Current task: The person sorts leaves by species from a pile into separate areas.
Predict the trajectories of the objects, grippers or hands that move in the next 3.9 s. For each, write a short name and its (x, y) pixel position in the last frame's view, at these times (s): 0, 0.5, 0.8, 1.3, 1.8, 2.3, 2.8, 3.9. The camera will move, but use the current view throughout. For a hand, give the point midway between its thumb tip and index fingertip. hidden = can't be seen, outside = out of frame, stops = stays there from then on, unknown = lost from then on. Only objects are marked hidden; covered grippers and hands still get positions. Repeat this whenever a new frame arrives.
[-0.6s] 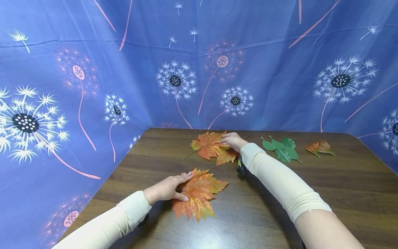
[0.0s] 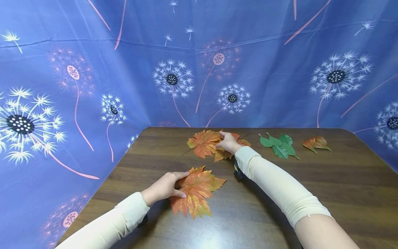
large orange maple leaf: (197, 192) (195, 189) (196, 190) (194, 189) (191, 175) (189, 146) (189, 137) (184, 144)
left hand: (192, 186) (189, 183) (188, 182) (185, 184) (180, 172) (177, 146) (180, 138) (175, 143)

